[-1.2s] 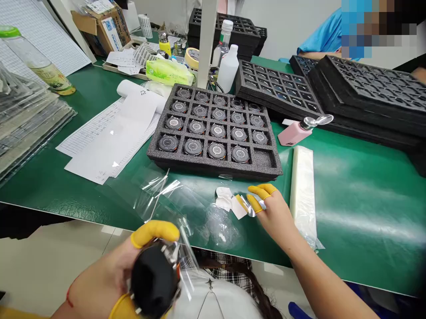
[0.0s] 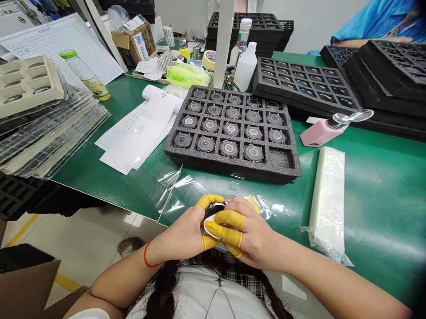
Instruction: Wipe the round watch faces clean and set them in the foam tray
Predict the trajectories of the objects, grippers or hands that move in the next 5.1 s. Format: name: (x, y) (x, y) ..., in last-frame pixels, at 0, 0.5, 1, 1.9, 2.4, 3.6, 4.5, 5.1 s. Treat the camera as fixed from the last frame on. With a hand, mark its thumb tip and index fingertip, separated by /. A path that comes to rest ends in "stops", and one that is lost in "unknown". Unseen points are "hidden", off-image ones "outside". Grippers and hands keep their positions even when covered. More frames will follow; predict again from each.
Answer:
round black watch face: (214, 218) (208, 215) (191, 192) (198, 202) (199, 200) (219, 217) stops
small crumpled white cloth: (210, 226) (227, 211) (228, 190) stops
small clear protective film sheet: hidden (211, 244) (207, 222) (211, 222) (214, 219) hidden hidden hidden
left hand: (228, 237)/(227, 204) (219, 234)/(214, 201) (207, 204)/(191, 178) (210, 218)/(198, 186) (213, 216)/(203, 190) (228, 231)/(227, 202) (226, 232)/(222, 203) (226, 232)/(221, 204)
right hand: (219, 237)/(200, 232) (239, 216)/(219, 217) (236, 198)/(224, 189) (222, 213)/(219, 193) (224, 212)/(220, 214) (228, 207)/(230, 213) stops

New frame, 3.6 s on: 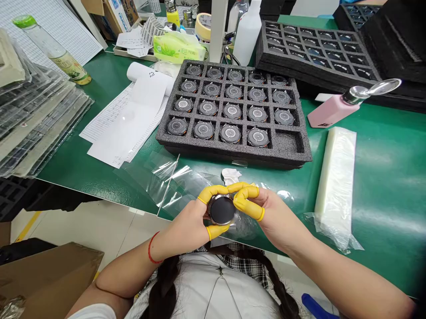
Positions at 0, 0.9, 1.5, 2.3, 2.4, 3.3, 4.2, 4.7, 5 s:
round black watch face: (222, 210) (222, 211) (222, 212) (224, 214) (226, 215) (229, 213) stops
left hand: (232, 225)/(230, 193) (230, 225)/(224, 194) (230, 225)/(224, 195) (234, 230)/(234, 200) (234, 231)/(235, 200) (233, 229)/(234, 214) (230, 228)/(234, 207) (236, 230)/(238, 201) (236, 230)/(239, 202)
right hand: (232, 201)/(234, 206) (230, 201)/(234, 208) (229, 203)/(232, 207) (218, 211)/(230, 217) (221, 208)/(234, 220) (222, 221)/(215, 206) (218, 217)/(215, 205) stops

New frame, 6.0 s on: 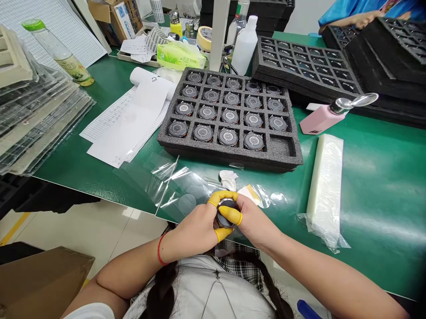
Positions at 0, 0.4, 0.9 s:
right hand: (215, 211)/(212, 207) (215, 220)/(210, 210) (216, 219)/(210, 207)

